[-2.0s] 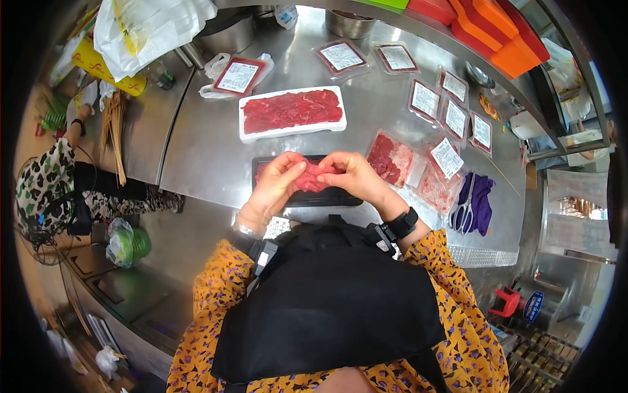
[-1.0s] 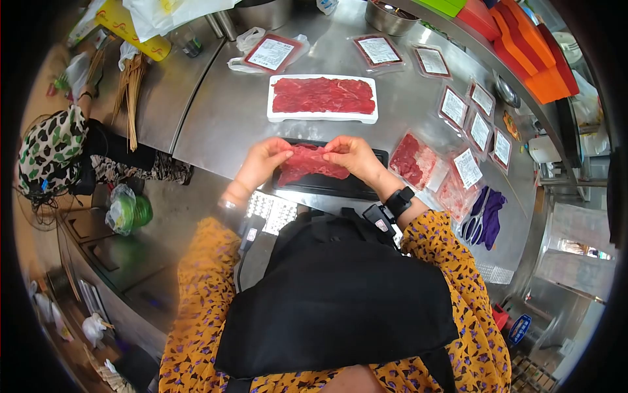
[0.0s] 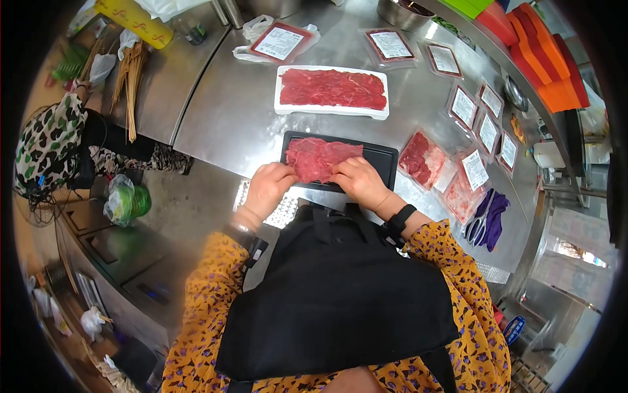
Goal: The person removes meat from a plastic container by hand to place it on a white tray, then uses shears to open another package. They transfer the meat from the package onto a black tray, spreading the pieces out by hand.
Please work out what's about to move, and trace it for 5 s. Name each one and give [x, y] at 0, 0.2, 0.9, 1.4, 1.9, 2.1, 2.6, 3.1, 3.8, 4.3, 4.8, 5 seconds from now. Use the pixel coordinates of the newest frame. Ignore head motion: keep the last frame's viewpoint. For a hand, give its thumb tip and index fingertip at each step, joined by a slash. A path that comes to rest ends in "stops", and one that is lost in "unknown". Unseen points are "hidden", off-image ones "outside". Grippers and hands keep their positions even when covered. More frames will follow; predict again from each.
large raw beef slice: [320, 158] [321, 158] [328, 160] [340, 156] [361, 159] stops
small raw beef slice: hidden hidden hidden hidden [426, 147] [419, 145] [418, 145] [416, 146] [432, 158] [433, 156] [438, 159] [439, 157]
left hand: [289, 184]/[295, 179] [293, 185]/[300, 179] [297, 188]/[305, 181] [322, 182]/[328, 166] [338, 165]/[343, 161] [342, 170]/[347, 164] [347, 169]/[352, 164] [365, 167]/[370, 163] [429, 151]/[423, 147] [429, 152]/[428, 146] [430, 157]/[427, 153] [429, 156]/[427, 155]
right hand: [340, 183]/[336, 179] [345, 183]/[341, 179] [356, 188]/[353, 187] [351, 183]/[352, 175] [427, 152]/[434, 147] [416, 151]/[426, 144] [413, 158]/[423, 149] [413, 155]/[422, 149] [441, 158]/[439, 153] [441, 160]/[440, 153] [448, 154]/[439, 150] [442, 158]/[438, 154]

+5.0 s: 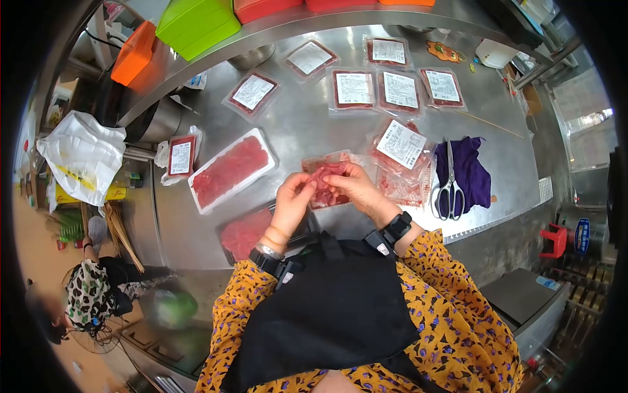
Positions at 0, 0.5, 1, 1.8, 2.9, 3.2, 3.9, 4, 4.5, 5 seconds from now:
small raw beef slice: [325, 176] [313, 180] [298, 190] [309, 197] [311, 199] [298, 201] [295, 207] [292, 206] [295, 206] [288, 206]
left hand: [313, 184]/[314, 182] [287, 186]/[292, 179] [288, 191]/[296, 182] [303, 196]/[302, 190] [300, 199]/[305, 192] [293, 190]/[301, 191] [284, 192]/[296, 202] [279, 191]/[293, 204] [283, 190]/[283, 200] [268, 192]/[281, 197]
right hand: [325, 177]/[322, 174] [335, 174]/[331, 169] [322, 176]/[318, 165] [308, 192]/[305, 190] [317, 189]/[310, 185] [303, 198]/[301, 196] [304, 200]/[301, 193] [306, 200]/[301, 195] [301, 198]/[297, 197] [311, 198]/[300, 192]

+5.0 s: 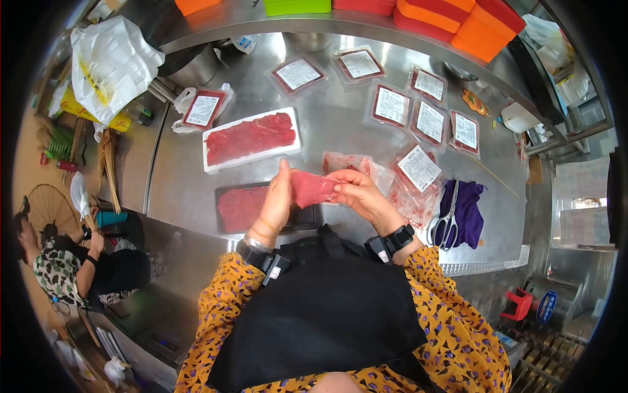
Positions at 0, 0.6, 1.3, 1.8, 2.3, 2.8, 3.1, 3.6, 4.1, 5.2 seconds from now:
small raw beef slice: [311, 188] [273, 172] [288, 198] [289, 193] [296, 194] [294, 200] [294, 207] [293, 198] [291, 197] [296, 200]
left hand: [297, 167]/[307, 176] [261, 173]/[265, 158] [279, 204]/[279, 191] [279, 199]/[279, 185] [286, 196]/[284, 160] [282, 196]/[283, 194] [280, 203]/[279, 204] [274, 194]/[271, 191] [266, 191]/[266, 188] [274, 194]/[277, 189]
right hand: [336, 187]/[326, 178] [292, 172]/[289, 166] [303, 197]/[306, 193] [307, 190]/[308, 186] [294, 185]/[288, 181] [297, 189]/[294, 187] [303, 198]/[307, 198] [306, 190]/[312, 186] [307, 190]/[312, 184] [368, 172]/[367, 165]

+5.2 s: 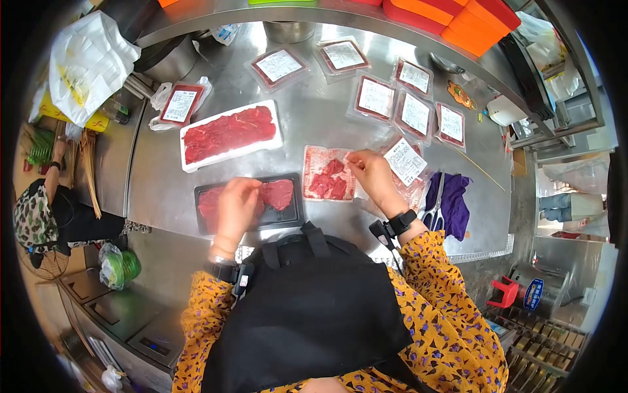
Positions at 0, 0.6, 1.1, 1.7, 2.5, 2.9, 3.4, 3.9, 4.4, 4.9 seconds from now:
narrow raw beef strip: [334, 168] [332, 166] [317, 175] [315, 182] [307, 182] [301, 185] [274, 187] [271, 212] [277, 216] [280, 214]
left hand: [255, 192]/[258, 186] [291, 190]/[292, 178] [309, 183]/[309, 177] [313, 188]/[311, 182] [288, 178]/[287, 167] [277, 182]/[280, 175] [251, 191]/[252, 182] [251, 215]/[251, 208] [255, 220]/[256, 213] [258, 221]/[258, 214]
right hand: [351, 166]/[351, 159] [337, 167]/[330, 160] [319, 176]/[315, 167] [328, 181]/[326, 170] [327, 182]/[325, 173] [323, 183]/[327, 178] [289, 182]/[291, 179] [286, 212]/[286, 210] [289, 215]/[291, 210] [293, 211]/[295, 208]

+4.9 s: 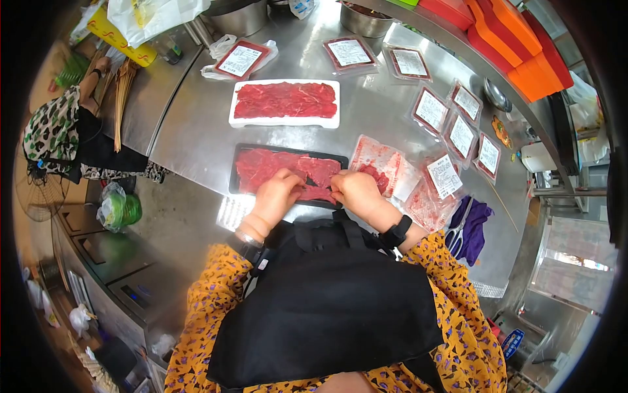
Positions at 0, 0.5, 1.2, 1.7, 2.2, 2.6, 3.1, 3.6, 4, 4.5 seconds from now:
thin raw beef slice: [375, 177] [375, 177] [375, 177] [375, 177] [375, 176] [391, 174] [406, 168] [424, 163] [419, 162] [420, 156]
left hand: [298, 193]/[301, 186] [280, 189]/[281, 180] [266, 175]/[265, 169] [291, 186]/[293, 182] [320, 174]/[324, 171] [367, 181]/[374, 165] [382, 178]/[384, 171] [399, 163]/[402, 151] [396, 161]/[396, 157] [393, 155]/[391, 150]
right hand: [336, 192]/[339, 190] [338, 194]/[339, 186] [363, 175]/[365, 172] [398, 181]/[399, 178] [386, 190]/[387, 189] [391, 176]/[392, 171] [411, 161]/[411, 159] [418, 157]/[418, 153] [408, 153]/[409, 151] [403, 162]/[402, 158]

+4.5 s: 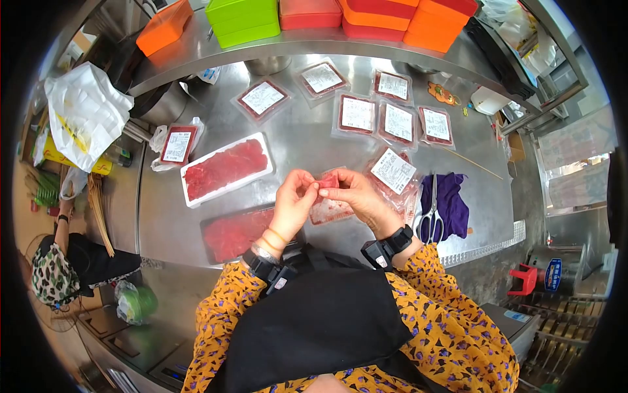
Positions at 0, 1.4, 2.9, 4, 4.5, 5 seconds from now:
thin raw beef slice: [327, 183] [317, 191] [262, 233] [276, 233] stops
left hand: [316, 185]/[312, 182] [302, 187]/[300, 184] [255, 242]/[254, 235] [280, 229]/[282, 224] [268, 222]/[269, 217] [273, 227]/[271, 223]
right hand: [322, 190]/[323, 185] [331, 185]/[328, 174] [285, 237]/[279, 226] [351, 195]/[351, 192] [315, 215]/[314, 210] [288, 229]/[285, 218]

